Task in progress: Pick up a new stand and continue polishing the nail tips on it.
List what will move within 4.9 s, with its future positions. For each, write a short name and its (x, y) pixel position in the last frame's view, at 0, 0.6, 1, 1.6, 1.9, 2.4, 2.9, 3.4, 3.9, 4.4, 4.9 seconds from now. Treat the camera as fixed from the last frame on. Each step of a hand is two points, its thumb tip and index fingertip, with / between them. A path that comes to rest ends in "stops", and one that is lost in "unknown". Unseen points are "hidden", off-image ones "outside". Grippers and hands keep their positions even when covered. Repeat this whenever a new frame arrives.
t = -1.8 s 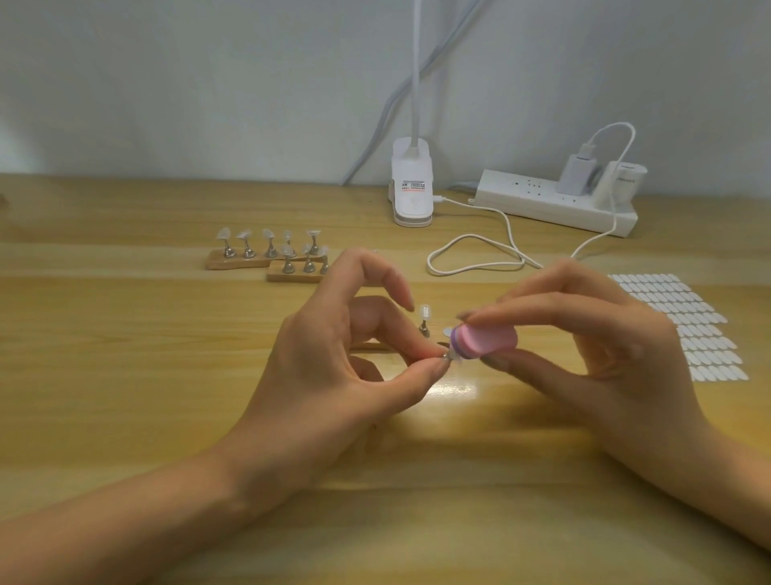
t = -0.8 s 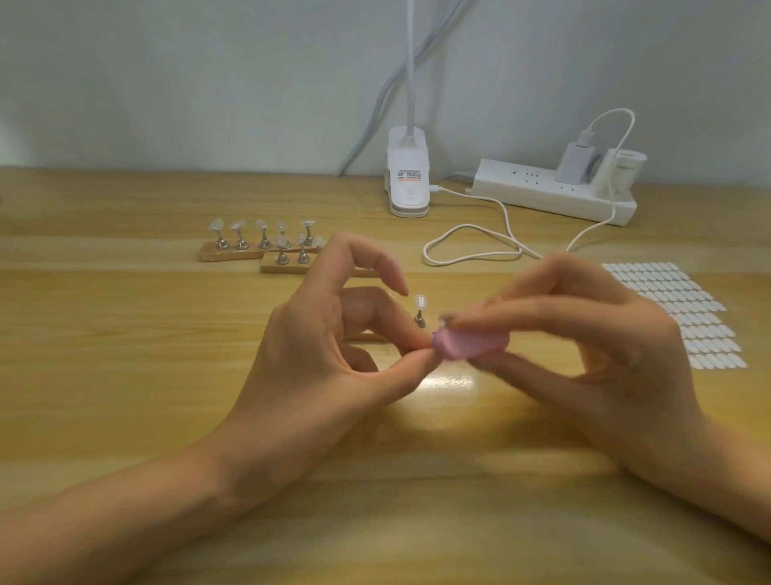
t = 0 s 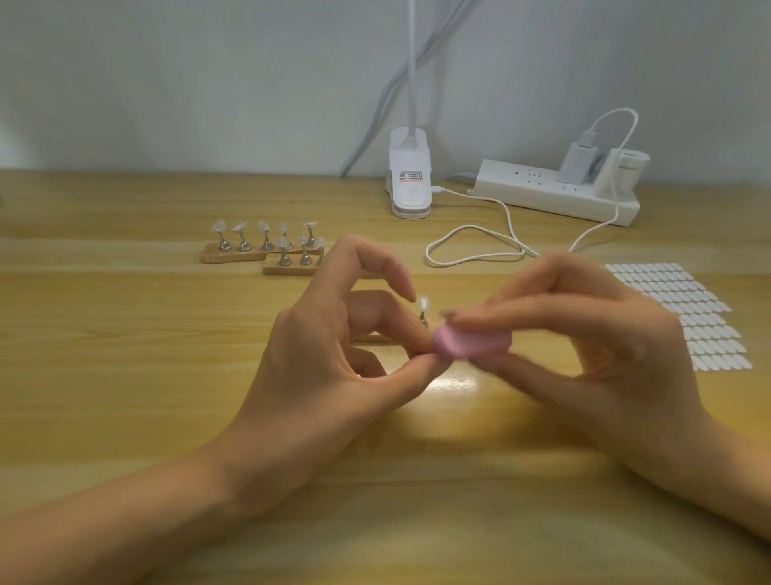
pink and purple nail buffer: (472, 341) (453, 379) (470, 355) (483, 327) (464, 375) (466, 375) (470, 393) (472, 342) (496, 310) (493, 318) (453, 376)
metal nail tip stand: hidden hidden hidden (451, 348) (450, 345) (450, 341) (449, 337) (458, 350) (469, 364) (427, 340) hidden
left hand: (461, 349)/(411, 286) (460, 347)/(409, 287) (457, 348)/(413, 280) (457, 345)/(423, 276) (461, 347)/(426, 277) (459, 348)/(418, 288) (455, 342)/(405, 283) (458, 347)/(408, 291) (465, 355)/(416, 291) (454, 344)/(422, 269) (459, 348)/(438, 258)
right hand: (468, 354)/(458, 316) (459, 362)/(448, 324) (470, 354)/(460, 313) (475, 348)/(460, 310) (467, 358)/(456, 320) (470, 361)/(460, 323) (471, 380)/(459, 343) (471, 347)/(465, 307) (492, 321)/(487, 280) (496, 332)/(482, 293) (468, 357)/(451, 328)

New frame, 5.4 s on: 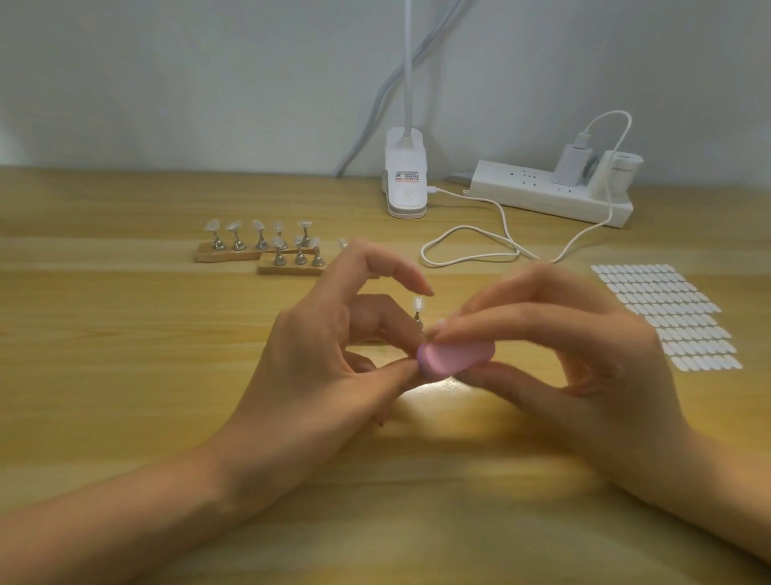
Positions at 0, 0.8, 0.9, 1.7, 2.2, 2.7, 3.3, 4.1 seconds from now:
pink and purple nail buffer: (455, 356) (470, 340) (480, 331) (453, 374) (452, 374) (441, 392) (427, 441) (519, 331)
left hand: (458, 354)/(429, 281) (466, 373)/(428, 303) (467, 363)/(424, 297) (453, 356)/(421, 300) (455, 361)/(421, 306) (454, 356)/(420, 304) (443, 356)/(418, 304) (456, 370)/(429, 236)
right hand: (458, 359)/(442, 324) (474, 344)/(464, 306) (477, 342)/(467, 303) (459, 365)/(443, 333) (459, 365)/(444, 330) (454, 371)/(441, 342) (443, 413)/(420, 389) (465, 382)/(437, 329)

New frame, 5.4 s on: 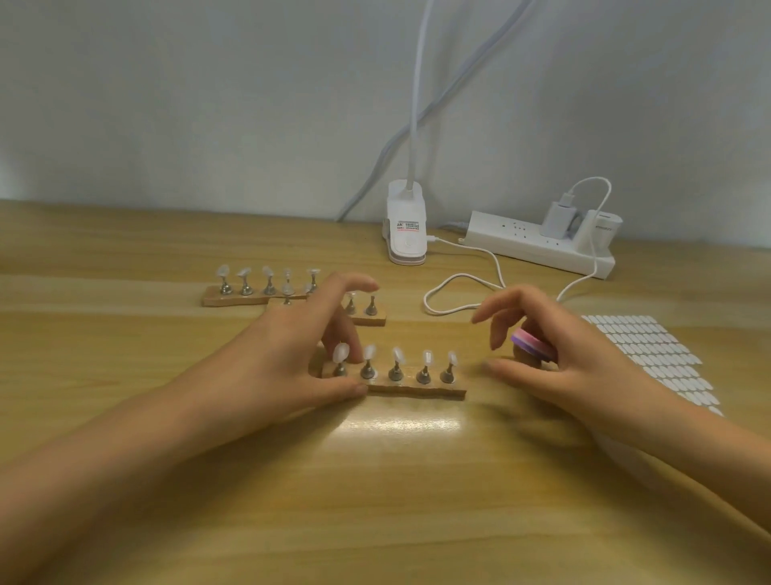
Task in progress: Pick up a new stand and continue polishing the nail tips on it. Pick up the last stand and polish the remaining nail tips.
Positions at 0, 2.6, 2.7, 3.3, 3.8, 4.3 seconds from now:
pink and purple nail buffer: (534, 346) hidden hidden (571, 376) hidden hidden
wooden base with nail stands: (396, 385) outside outside hidden hidden hidden
wooden base with nail stands: (358, 317) (358, 317) (358, 317) (358, 317) (317, 302) (438, 398)
wooden base with nail stands: (261, 297) (261, 297) (261, 297) (261, 297) (299, 294) (379, 314)
metal nail tip stand: (290, 303) (290, 303) (290, 303) (290, 303) (286, 301) (386, 393)
clear nail tip: (290, 290) (290, 290) (290, 290) (290, 290) (287, 289) (388, 378)

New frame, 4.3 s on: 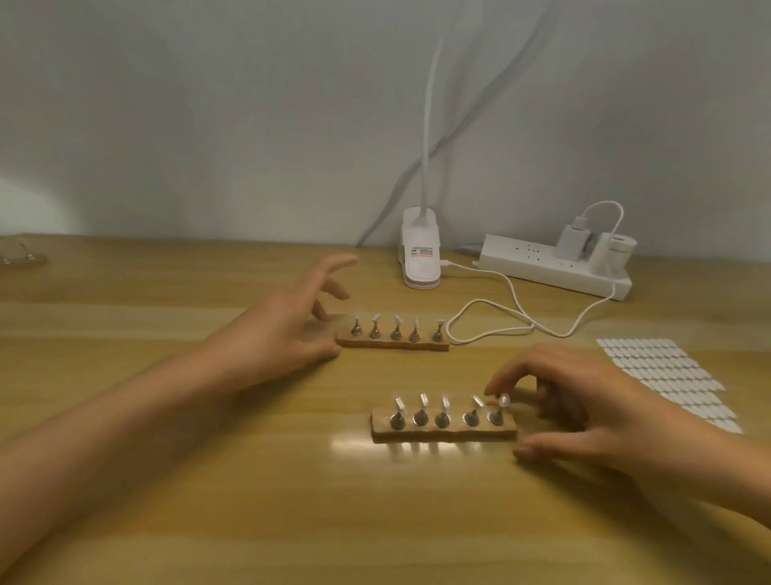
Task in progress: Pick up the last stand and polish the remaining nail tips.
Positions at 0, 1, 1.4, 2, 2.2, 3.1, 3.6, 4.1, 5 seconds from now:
pink and purple nail buffer: hidden (541, 373) (496, 427) (496, 413) (495, 415) (480, 439) (468, 451) (482, 431) (487, 420)
metal nail tip stand: (398, 419) (444, 431) (450, 455) (423, 416) (422, 411) (451, 453) (458, 459) (465, 466) (471, 463)
clear nail tip: (399, 404) (447, 425) (456, 455) (426, 412) (425, 407) hidden hidden hidden (477, 466)
left hand: (345, 345)/(361, 267) (456, 430)/(453, 331) (448, 453)/(453, 359) (423, 426)/(427, 369) (431, 421)/(428, 358) (455, 438)/(455, 351) (461, 442)/(437, 369) (466, 444)/(428, 379) (470, 446)/(429, 390)
right hand: (505, 447)/(485, 396) (546, 386)/(536, 361) (511, 428)/(501, 420) (503, 410)/(499, 404) (504, 415)/(497, 400) (491, 446)/(474, 411) (476, 449)/(467, 423) (476, 446)/(476, 413) (480, 435)/(477, 412)

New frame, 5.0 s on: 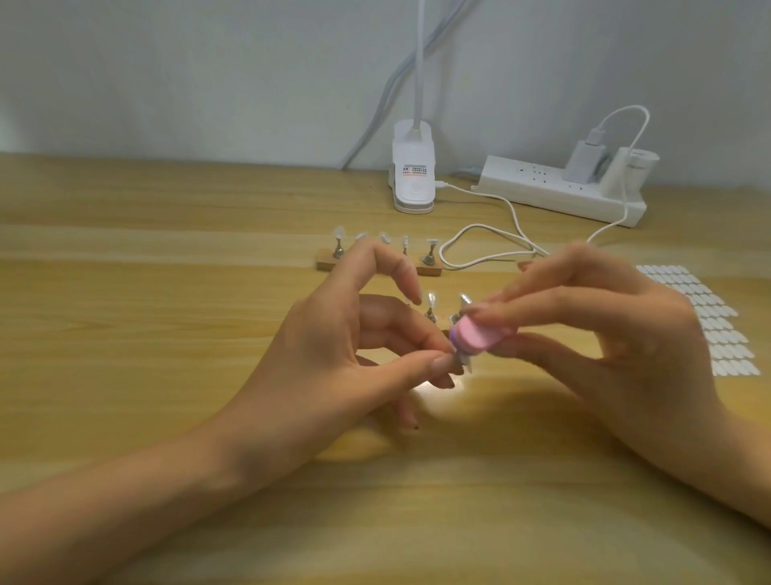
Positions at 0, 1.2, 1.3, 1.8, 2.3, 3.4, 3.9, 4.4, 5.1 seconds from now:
pink and purple nail buffer: (481, 333) (465, 354) (463, 362) (459, 382) (490, 329) (485, 338) (465, 385) (461, 389) (480, 354)
left hand: (459, 359)/(414, 299) (453, 357)/(404, 308) (461, 365)/(407, 310) (457, 364)/(409, 310) (455, 365)/(406, 312) (464, 377)/(409, 316) (469, 373)/(411, 319) (468, 372)/(414, 315) (467, 367)/(410, 317)
right hand: (471, 350)/(470, 323) (478, 351)/(468, 320) (476, 351)/(465, 324) (479, 348)/(477, 324) (487, 343)/(491, 314) (484, 353)/(479, 316) (484, 350)/(477, 326) (481, 365)/(470, 337) (482, 355)/(480, 328)

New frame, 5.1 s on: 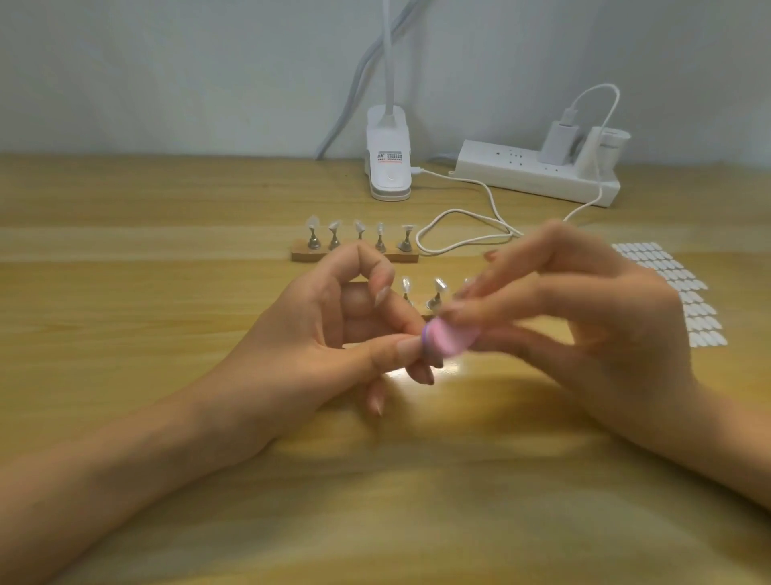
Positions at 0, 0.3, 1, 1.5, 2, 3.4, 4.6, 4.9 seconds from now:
pink and purple nail buffer: (451, 337) (450, 352) (488, 308) (456, 334) (453, 319) (451, 322) (461, 307) (462, 374)
metal nail tip stand: hidden hidden (424, 329) (416, 335) (421, 340) (424, 350) (430, 341) (387, 307)
clear nail tip: hidden hidden (434, 329) (422, 326) (428, 342) (432, 354) (395, 448) (395, 448)
left hand: (438, 350)/(381, 303) (442, 351)/(377, 305) (434, 340)/(398, 285) (431, 342)/(397, 273) (438, 343)/(397, 279) (439, 338)/(400, 263) (436, 339)/(412, 266) (412, 314)/(384, 255)
right hand: (454, 338)/(449, 310) (459, 333)/(455, 308) (490, 316)/(491, 271) (461, 332)/(449, 297) (442, 340)/(445, 308) (451, 328)/(442, 293) (465, 315)/(460, 273) (469, 373)/(440, 354)

